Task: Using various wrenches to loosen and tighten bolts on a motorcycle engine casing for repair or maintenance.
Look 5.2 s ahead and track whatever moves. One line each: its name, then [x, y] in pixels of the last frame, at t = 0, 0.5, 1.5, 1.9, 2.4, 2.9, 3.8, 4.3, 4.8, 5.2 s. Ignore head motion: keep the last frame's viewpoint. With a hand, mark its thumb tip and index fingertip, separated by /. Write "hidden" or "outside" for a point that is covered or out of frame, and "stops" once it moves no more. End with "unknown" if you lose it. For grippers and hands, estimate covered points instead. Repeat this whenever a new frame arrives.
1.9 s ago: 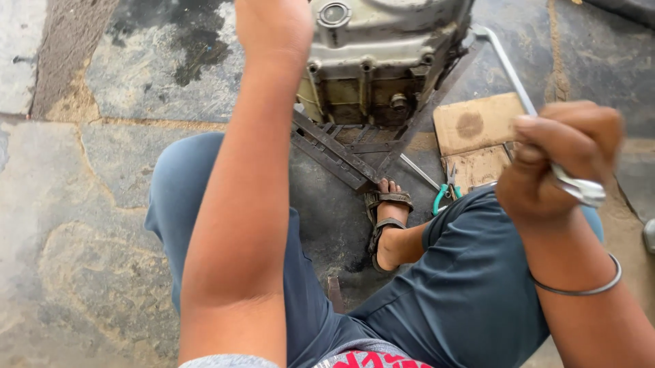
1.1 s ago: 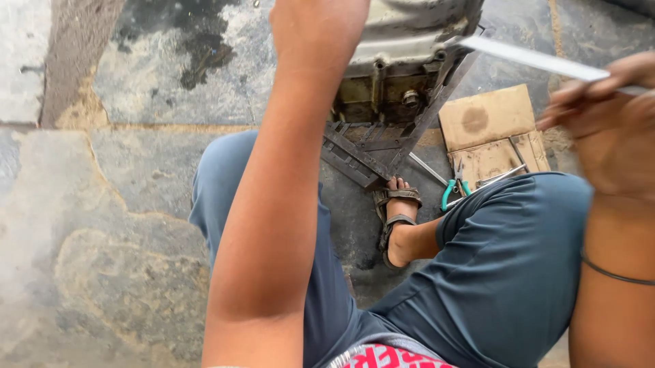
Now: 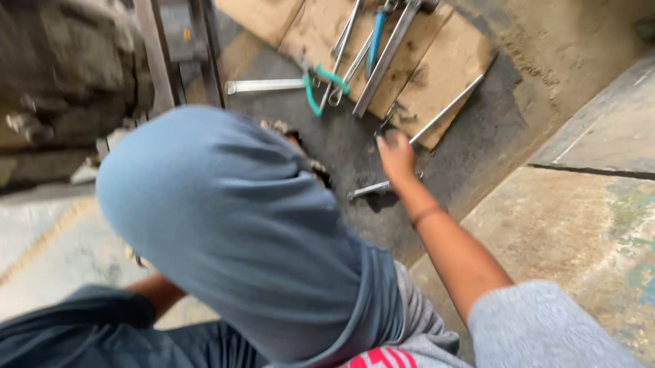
long offset ring wrench: [360, 56] [360, 56] outside [173, 75] [180, 92] [120, 49] outside outside [169, 113] [170, 51]
right hand: [380, 139]/[389, 135] [355, 72]/[366, 83] [155, 33]/outside [143, 135]/[153, 96] [138, 160]/[119, 128] [65, 138]/[66, 108] unknown

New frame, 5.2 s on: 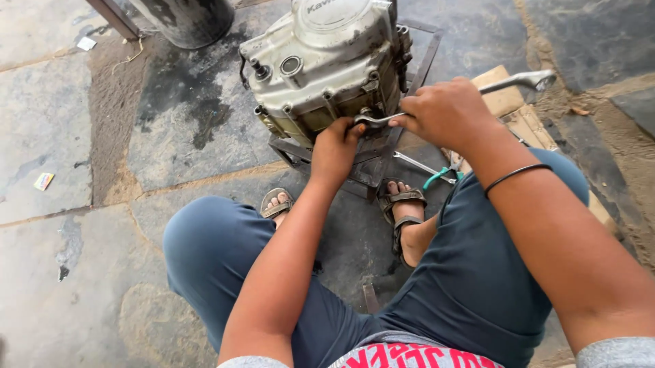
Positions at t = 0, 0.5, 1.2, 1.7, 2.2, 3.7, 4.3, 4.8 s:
long offset ring wrench: [450, 100] [460, 78] [456, 84] [451, 90] [453, 93] [458, 104] [458, 108] [454, 118]
left hand: [360, 125]/[354, 122] [362, 125]/[354, 129] [366, 124]/[353, 130] [364, 126]/[352, 133] [363, 127]/[359, 136] [362, 129]/[358, 137] [369, 125]/[359, 133] [369, 131]/[360, 142]
right hand: [391, 123]/[417, 116] [399, 117]/[418, 109] [399, 118]/[424, 107] [397, 122]/[423, 107] [401, 125]/[428, 113] [429, 68]/[461, 78] [441, 74]/[474, 84] outside/[491, 6]

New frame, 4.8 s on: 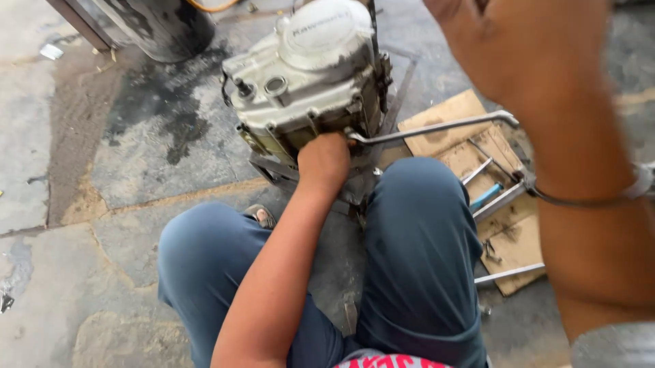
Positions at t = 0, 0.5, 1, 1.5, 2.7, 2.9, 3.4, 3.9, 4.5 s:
long offset ring wrench: [435, 128] [444, 118] [440, 122] [433, 123] [445, 118] [443, 117] [446, 113] [441, 112] [442, 125]
left hand: [352, 139]/[343, 149] [349, 136]/[346, 142] [354, 131]/[348, 141] [355, 131]/[348, 142] [350, 138]/[339, 146] [349, 138]/[339, 146] [347, 136]/[342, 142] [349, 133]/[343, 138] [476, 116]/[443, 119]
right hand: outside/[473, 22] [494, 29]/[521, 35] [438, 75]/[448, 103] [468, 98]/[437, 124] [507, 76]/[506, 98] [503, 76]/[506, 100] [518, 67]/[511, 99] [530, 79]/[519, 113] [501, 85]/[506, 110]

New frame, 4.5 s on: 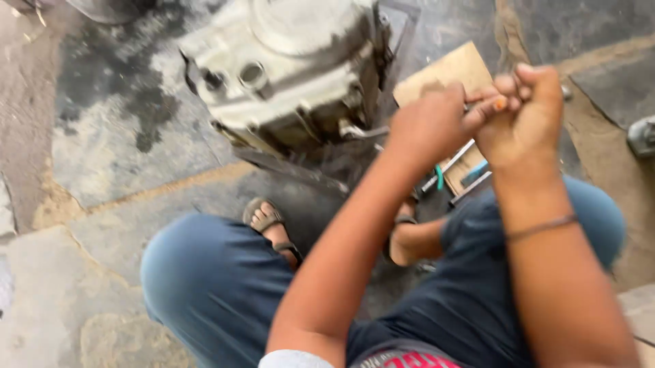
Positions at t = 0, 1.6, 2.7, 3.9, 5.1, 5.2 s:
long offset ring wrench: [455, 112] [424, 94] [301, 180] [439, 95] [435, 125] [440, 122]
left hand: [498, 106]/[456, 105] [450, 92]/[423, 89] [391, 175]/[389, 175] [333, 135]/[340, 124] [350, 143]/[344, 137] [351, 144]/[344, 139]
right hand: [525, 65]/[529, 94] [456, 80]/[469, 95] [286, 197]/[282, 193] [464, 82]/[461, 76] [412, 115]/[427, 110] [411, 113]/[428, 108]

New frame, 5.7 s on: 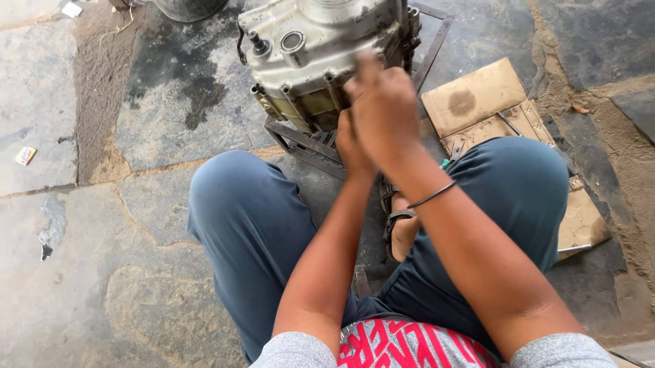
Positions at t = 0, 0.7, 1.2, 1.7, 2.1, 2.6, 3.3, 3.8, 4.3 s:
long offset ring wrench: [368, 82] [339, 64] [305, 102] [456, 83] [459, 80] [463, 75] [295, 107] [325, 151] [297, 145]
left hand: [378, 114]/[370, 110] [365, 108]/[364, 102] [346, 114]/[359, 108] [375, 114]/[367, 107] [375, 108]/[366, 104] [376, 110]/[366, 109] [369, 127]/[368, 119] [396, 161]/[391, 154] [384, 150]/[376, 138]
right hand: [362, 86]/[366, 65] [353, 90]/[353, 77] [334, 112]/[322, 96] [436, 84]/[434, 85] [439, 83]/[433, 82] [438, 84]/[432, 82] [325, 116]/[328, 107] [333, 152]/[333, 150] [316, 153]/[312, 144]

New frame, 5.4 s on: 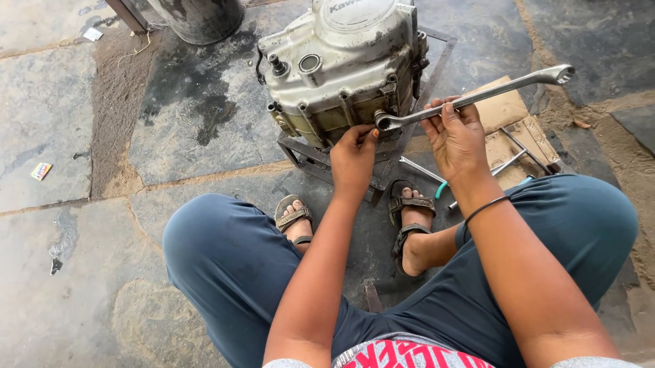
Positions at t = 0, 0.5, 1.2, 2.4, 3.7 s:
long offset ring wrench: [471, 98] [473, 90] [459, 118] [359, 181] [466, 107]
left hand: [377, 132]/[372, 127] [377, 132]/[370, 130] [379, 135]/[371, 133] [450, 255]/[458, 242] [380, 138]/[375, 133]
right hand: [446, 105]/[447, 102] [445, 102]/[446, 97] [443, 116]/[439, 117] [375, 182]/[369, 182] [437, 110]/[438, 109]

